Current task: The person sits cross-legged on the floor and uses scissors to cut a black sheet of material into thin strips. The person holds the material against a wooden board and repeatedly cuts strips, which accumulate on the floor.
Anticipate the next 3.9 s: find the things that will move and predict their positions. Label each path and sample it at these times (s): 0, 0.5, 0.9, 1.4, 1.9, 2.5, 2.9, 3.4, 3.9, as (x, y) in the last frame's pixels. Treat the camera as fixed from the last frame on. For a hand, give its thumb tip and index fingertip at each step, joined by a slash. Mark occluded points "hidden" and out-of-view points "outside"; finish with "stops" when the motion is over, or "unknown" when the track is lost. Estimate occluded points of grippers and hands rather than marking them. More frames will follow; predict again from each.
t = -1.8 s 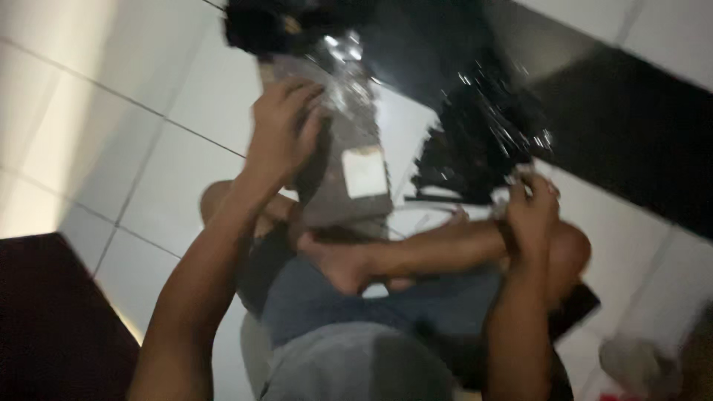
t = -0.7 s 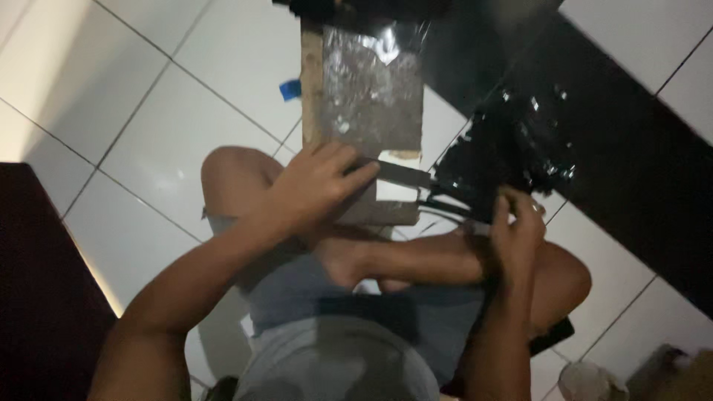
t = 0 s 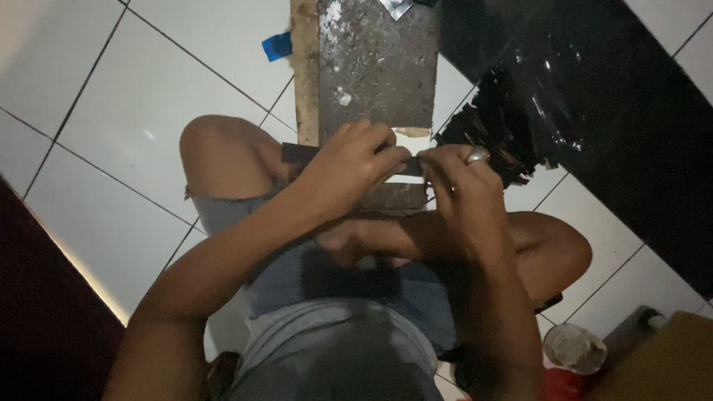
black flexible strip: (356, 159) (356, 162) (399, 172) (419, 166) (423, 167) (426, 166) (427, 162) (450, 160) (461, 190)
small gray metal hand tool: hidden hidden hidden (432, 187) (433, 185) (430, 185) (431, 185) (452, 194) hidden
left hand: (395, 172)/(405, 157) (371, 200)/(401, 167) (388, 186)/(403, 170) (390, 179)/(412, 166) (391, 180)/(416, 164) (397, 185)/(420, 163) (398, 181)/(425, 161) (406, 196)/(444, 172) (422, 174)/(436, 164)
right hand: (427, 168)/(424, 152) (436, 186)/(424, 163) (449, 176)/(441, 157) (439, 148)/(433, 162) (446, 140)/(439, 154) (443, 131)/(439, 147) (442, 126)/(440, 140) (482, 132)/(479, 140) (476, 239)/(487, 229)

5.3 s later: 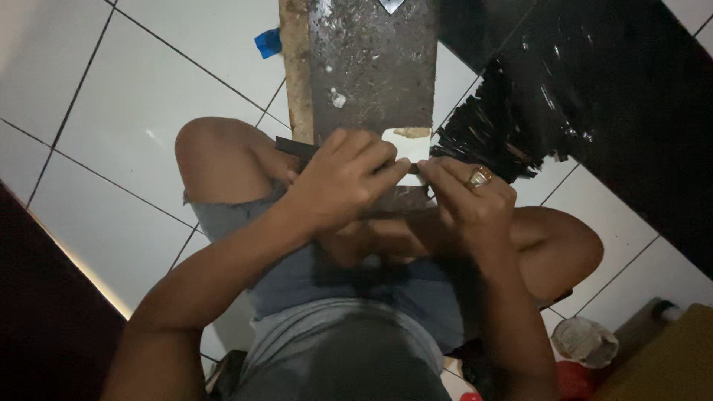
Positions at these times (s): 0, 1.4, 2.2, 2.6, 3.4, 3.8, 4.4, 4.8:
black flexible strip: (356, 158) (419, 169) (421, 168) (421, 168) (419, 165) (419, 158) (424, 152) (454, 148)
small gray metal hand tool: hidden (432, 185) (431, 183) (428, 186) (418, 187) (417, 188) hidden hidden
left hand: (383, 186)/(404, 162) (386, 186)/(409, 172) (391, 184)/(413, 168) (392, 182)/(414, 168) (396, 181)/(415, 167) (401, 181)/(417, 166) (405, 186)/(434, 167) (406, 188)/(437, 164)
right hand: (434, 176)/(424, 163) (440, 150)/(434, 165) (442, 141)/(434, 155) (442, 133)/(433, 150) (431, 125)/(425, 139) (429, 121)/(423, 135) (428, 117)/(426, 130) (514, 117)/(513, 119)

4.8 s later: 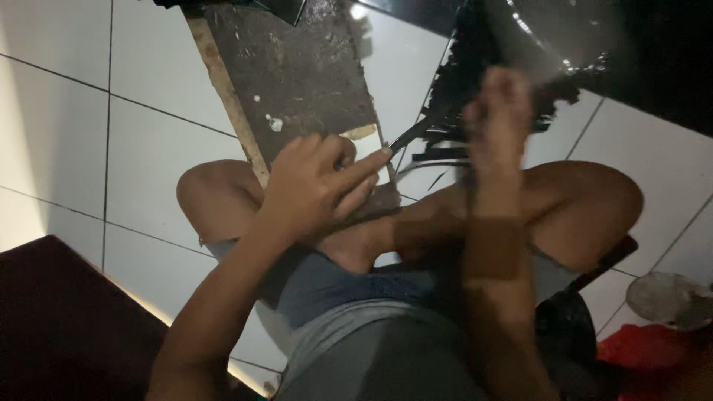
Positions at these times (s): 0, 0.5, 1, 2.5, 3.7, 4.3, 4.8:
black flexible strip: hidden hidden hidden (312, 176) (377, 156) (386, 157) (397, 152)
small gray metal hand tool: hidden hidden (540, 153) hidden (406, 171) (413, 163) (421, 165)
left hand: (367, 183)/(387, 153) (369, 167)/(377, 150) outside (354, 178)/(359, 156) (349, 187)/(360, 161) (346, 185)/(363, 154) (350, 178)/(367, 153)
right hand: (491, 72)/(493, 74) (569, 103)/(578, 89) (557, 101)/(565, 95) (387, 166)/(374, 149) (401, 126)/(402, 141) (412, 111)/(414, 132) (417, 103)/(417, 121)

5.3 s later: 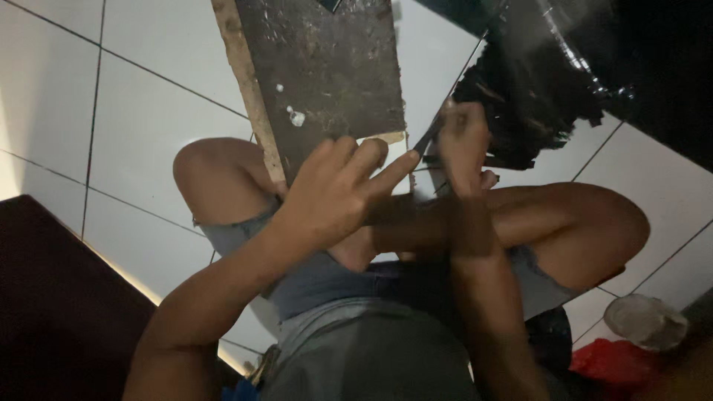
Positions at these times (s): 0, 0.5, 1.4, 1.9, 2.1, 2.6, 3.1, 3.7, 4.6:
black flexible strip: (430, 133) (413, 139) (320, 178) (320, 178) (322, 176) (388, 169) (388, 174) (392, 176) (402, 166)
small gray metal hand tool: (439, 174) hidden hidden hidden hidden (406, 188) (407, 189) (412, 188) (417, 185)
left hand: (383, 189)/(413, 155) (406, 176)/(413, 160) (354, 194)/(371, 164) (355, 197)/(371, 177) (357, 196)/(372, 176) (366, 202)/(381, 172) (353, 195)/(373, 178) (354, 210)/(375, 183) (359, 205)/(380, 184)
right hand: (450, 103)/(452, 113) (571, 202)/(569, 209) (396, 180)/(387, 162) (403, 189)/(390, 171) (413, 194)/(396, 173) (408, 146)/(409, 159) (408, 144)/(409, 158) (414, 134)/(413, 150) (414, 124)/(417, 141)

